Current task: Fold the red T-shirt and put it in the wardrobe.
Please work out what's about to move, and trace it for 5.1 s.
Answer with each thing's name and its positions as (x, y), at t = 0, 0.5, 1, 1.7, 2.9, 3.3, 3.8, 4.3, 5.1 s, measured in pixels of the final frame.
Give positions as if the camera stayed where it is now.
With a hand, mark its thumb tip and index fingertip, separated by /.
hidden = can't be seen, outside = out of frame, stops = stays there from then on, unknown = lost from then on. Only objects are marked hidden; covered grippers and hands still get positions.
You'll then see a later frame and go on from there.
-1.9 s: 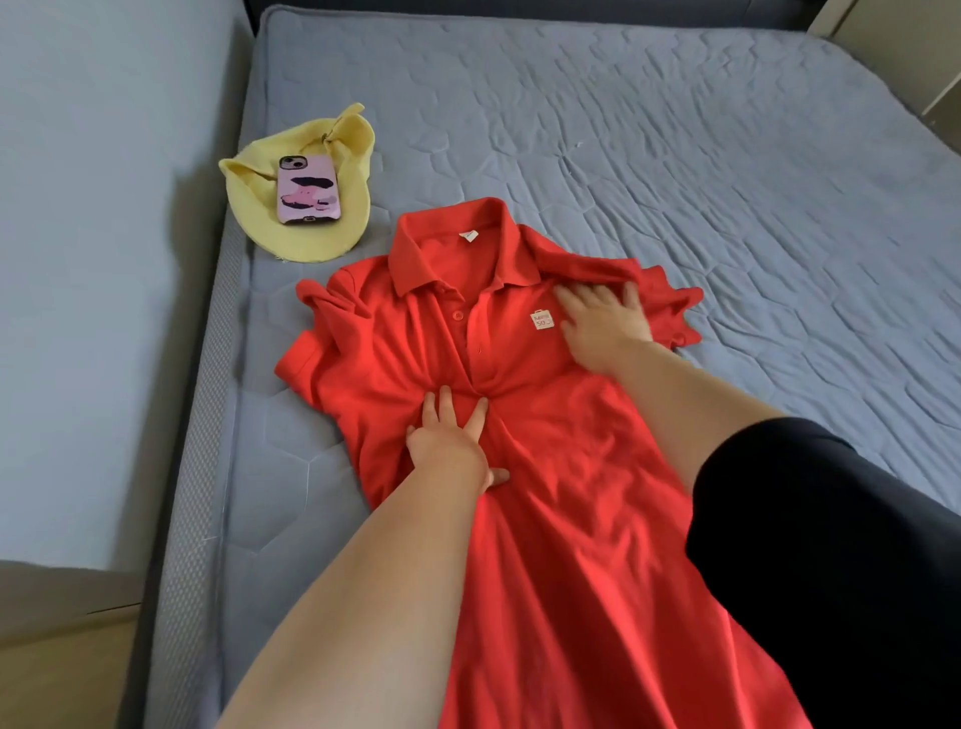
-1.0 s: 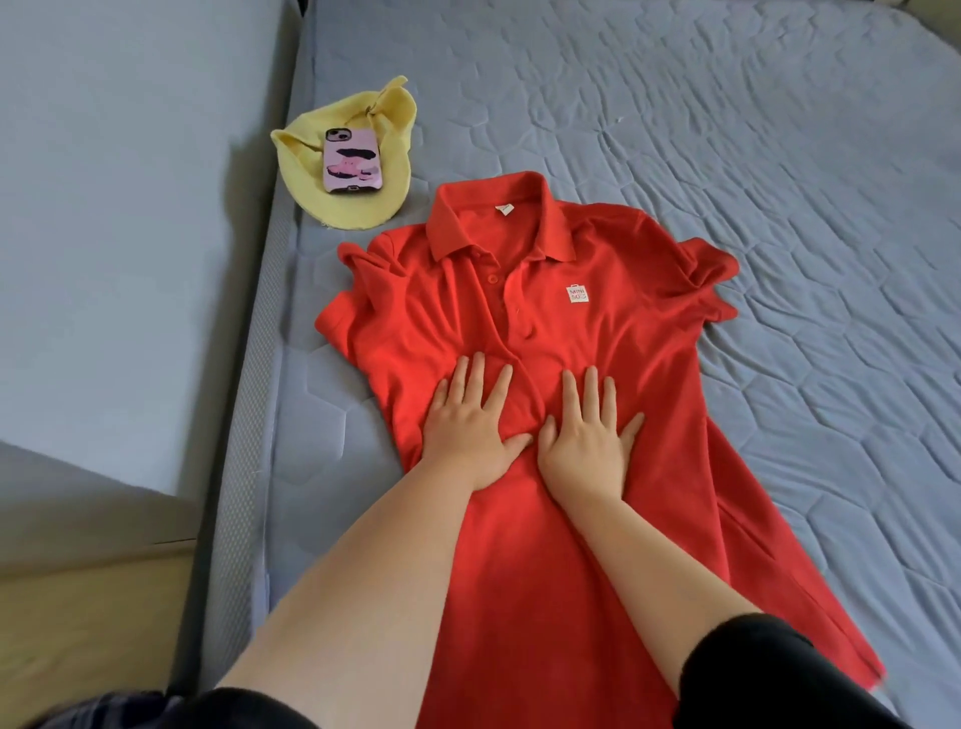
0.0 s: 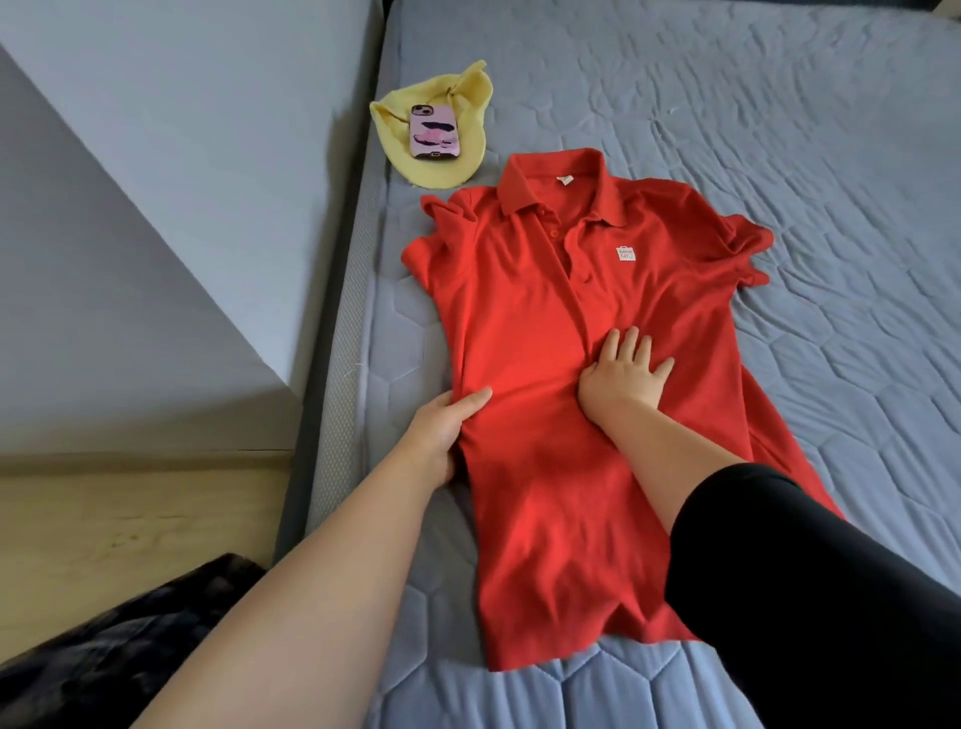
red polo T-shirt: (568, 383) (593, 402) (615, 435) (617, 423) (674, 468) (693, 488) (697, 484) (694, 473) (674, 472)
left hand: (495, 396)/(493, 393) (515, 475)/(513, 472) (533, 521)/(544, 533) (502, 435)/(511, 447) (545, 519)/(520, 527) (496, 544)/(520, 563) (463, 540)/(476, 547) (424, 461)/(428, 467) (505, 551)/(502, 539)
right hand: (598, 361)/(619, 329) (575, 458)/(582, 409) (575, 659)/(553, 507) (592, 529)/(601, 536) (601, 527)/(640, 573) (693, 531)/(676, 520) (808, 518)/(797, 491) (858, 509)/(826, 487) (795, 508)/(799, 458)

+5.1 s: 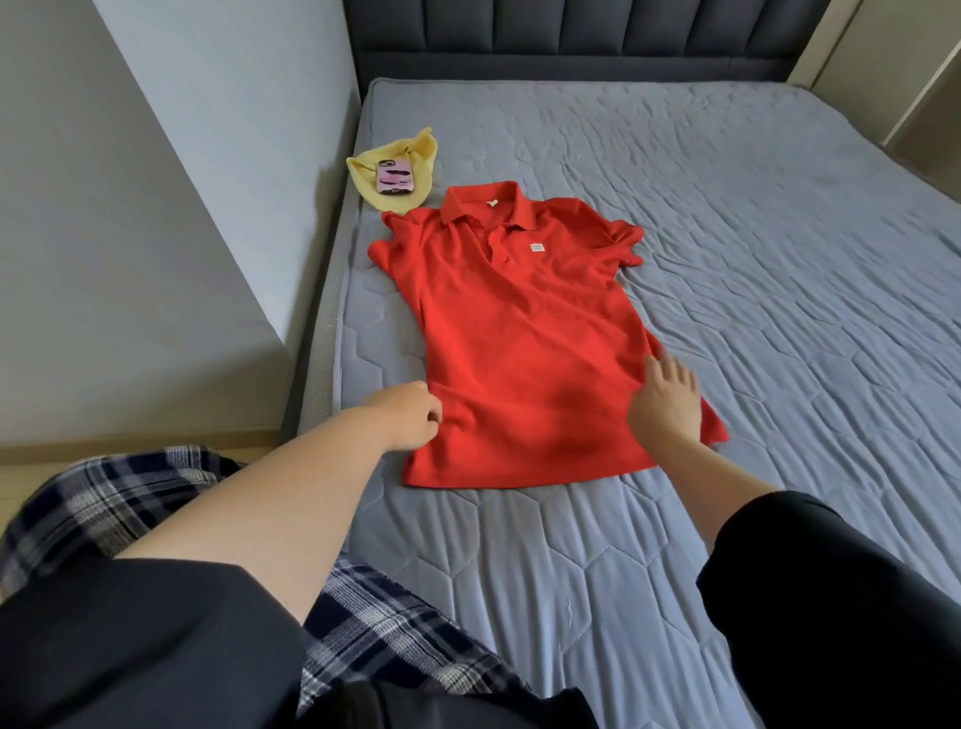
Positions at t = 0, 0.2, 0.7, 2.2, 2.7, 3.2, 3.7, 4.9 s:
red polo T-shirt: (529, 338) (524, 333) (521, 320) (514, 320) (513, 317) (503, 301) (524, 318) (561, 362)
left hand: (435, 423)/(437, 424) (439, 396)/(436, 400) (425, 403)/(439, 396) (374, 268)/(377, 272) (387, 246)/(387, 255) (440, 251)/(440, 244) (432, 291)/(434, 259) (544, 326)/(528, 285)
right hand: (645, 393)/(649, 362) (595, 388)/(601, 378) (477, 319)/(495, 300) (463, 313)/(485, 290) (464, 313)/(485, 289) (462, 313)/(483, 290) (469, 311)/(490, 291) (616, 251)/(628, 259)

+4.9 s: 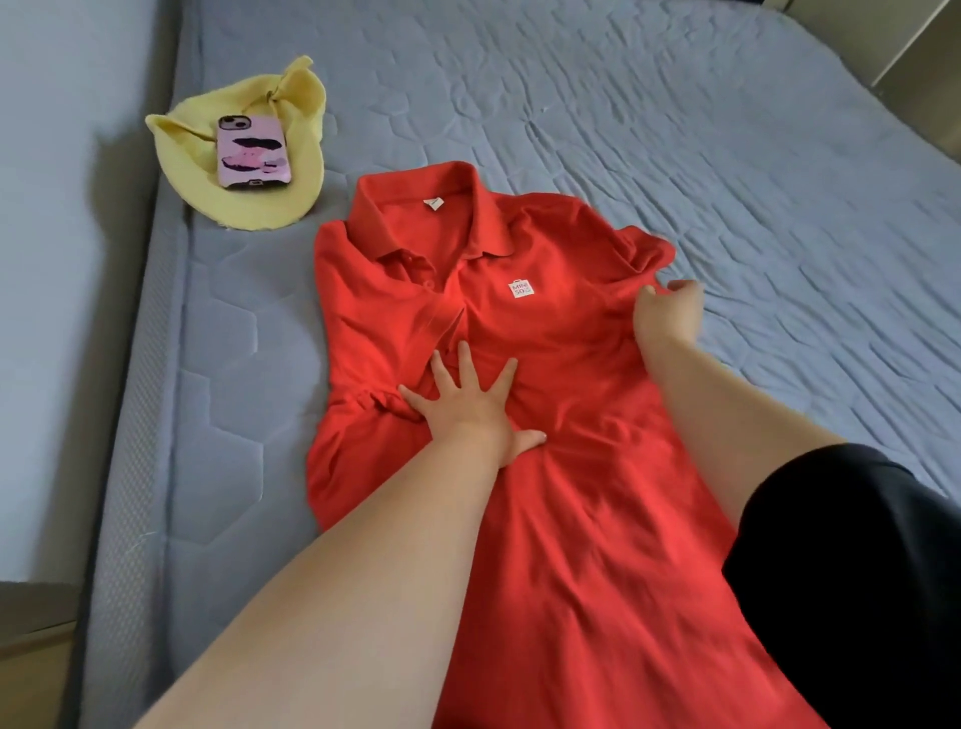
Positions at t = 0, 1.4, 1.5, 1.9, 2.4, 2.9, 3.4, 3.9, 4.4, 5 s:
red polo T-shirt: (563, 458) (520, 461) (506, 444) (481, 434) (501, 438) (539, 498) (532, 516) (536, 531) (526, 545) (521, 513)
left hand: (546, 429)/(510, 351) (531, 426)/(509, 360) (507, 377)/(484, 341) (379, 256)/(300, 224) (417, 271)/(427, 270) (389, 446)/(405, 420) (394, 384)/(387, 382) (391, 401)/(380, 398) (299, 418)/(303, 482) (437, 433)/(415, 360)
right hand: (640, 288)/(654, 296) (517, 328)/(524, 293) (517, 329)/(524, 296) (512, 328)/(522, 296) (554, 327)/(547, 307) (624, 238)/(614, 277) (608, 317)/(611, 313) (601, 375)/(604, 371) (623, 397)/(611, 411) (564, 349)/(590, 322)

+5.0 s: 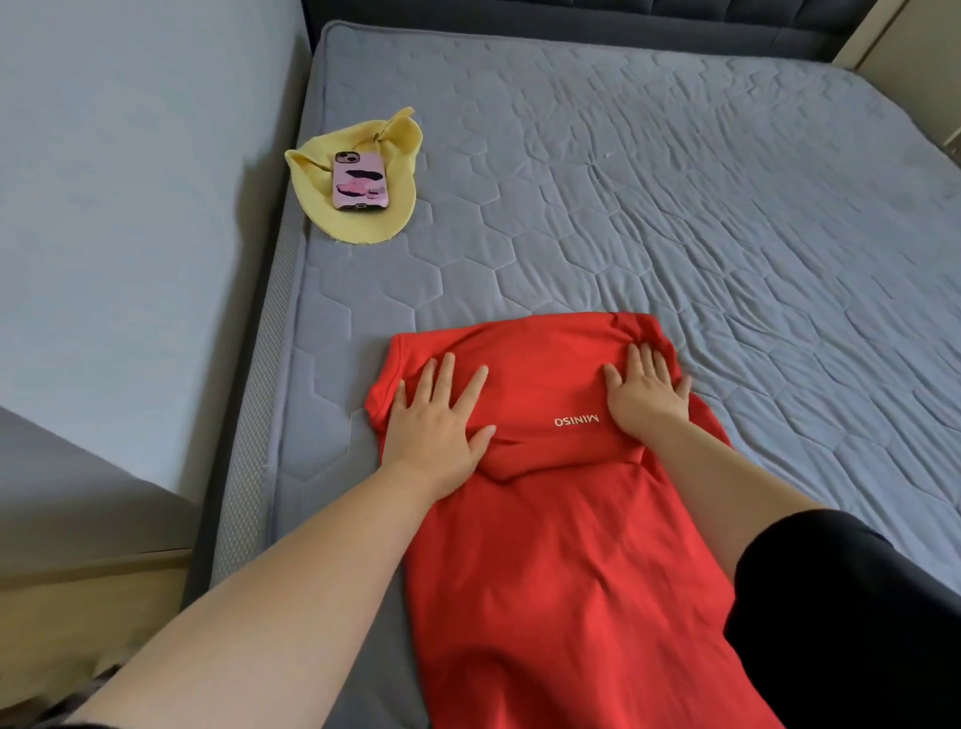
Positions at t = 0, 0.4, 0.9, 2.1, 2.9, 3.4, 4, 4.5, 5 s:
red polo T-shirt: (556, 504) (550, 490) (549, 487) (532, 495) (532, 492) (540, 485) (524, 496) (513, 504) (440, 508)
left hand: (490, 422)/(478, 359) (489, 352)/(483, 303) (448, 372)/(426, 343) (430, 593)/(443, 565) (454, 484)/(452, 421) (485, 493)/(480, 425) (469, 505)/(431, 428) (417, 491)/(401, 491) (273, 476)/(267, 444)
right hand: (607, 365)/(633, 345) (567, 348)/(580, 319) (567, 353)/(538, 305) (692, 493)/(680, 483) (619, 470)/(644, 519) (667, 375)/(677, 388) (573, 442)/(588, 400) (584, 461)/(607, 422) (491, 460)/(505, 431)

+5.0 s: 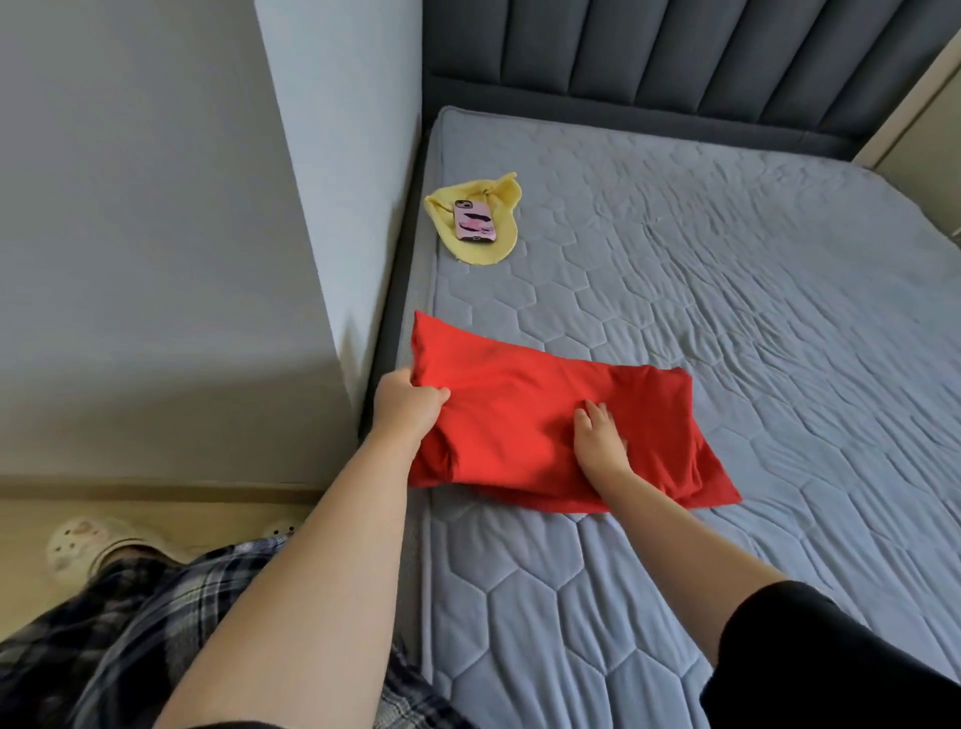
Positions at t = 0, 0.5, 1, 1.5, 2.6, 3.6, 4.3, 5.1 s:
red polo T-shirt: (553, 425) (469, 425) (535, 415) (558, 414) (510, 439) (511, 448) (501, 453) (498, 461)
left hand: (447, 391)/(441, 373) (369, 367)/(369, 359) (469, 358)/(490, 351) (515, 438)/(502, 391) (481, 467)/(479, 457) (484, 435)/(476, 391) (471, 418)/(471, 381) (474, 364)/(460, 375)
right hand: (580, 410)/(586, 398) (495, 374)/(468, 391) (584, 374)/(545, 383) (582, 397)/(583, 377) (519, 476)/(520, 447) (546, 425)/(540, 422) (526, 420)/(539, 386) (520, 427)/(535, 394)

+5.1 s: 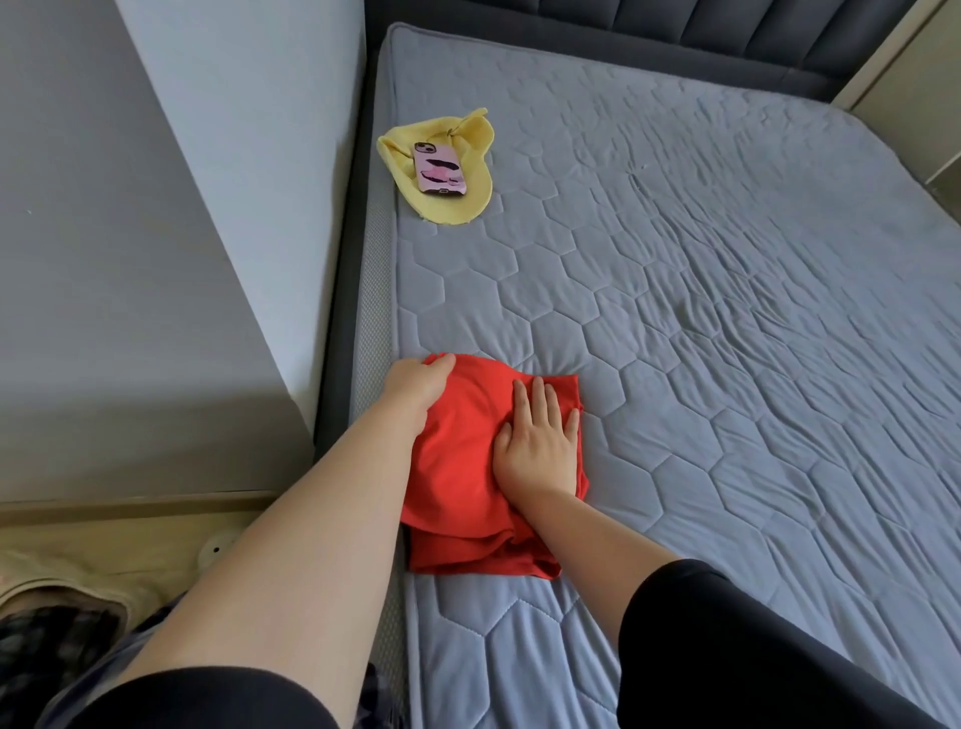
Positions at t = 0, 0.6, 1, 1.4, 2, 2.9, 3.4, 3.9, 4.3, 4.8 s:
red polo T-shirt: (483, 463) (489, 450) (510, 457) (499, 476) outside hidden hidden hidden hidden hidden
left hand: (451, 351)/(433, 362) (499, 466)/(472, 436) (476, 492)/(472, 475) (450, 479)/(460, 479) outside unknown
right hand: (508, 424)/(523, 382) (510, 420)/(522, 379) (546, 425)/(557, 431) (546, 451)/(529, 458) outside unknown

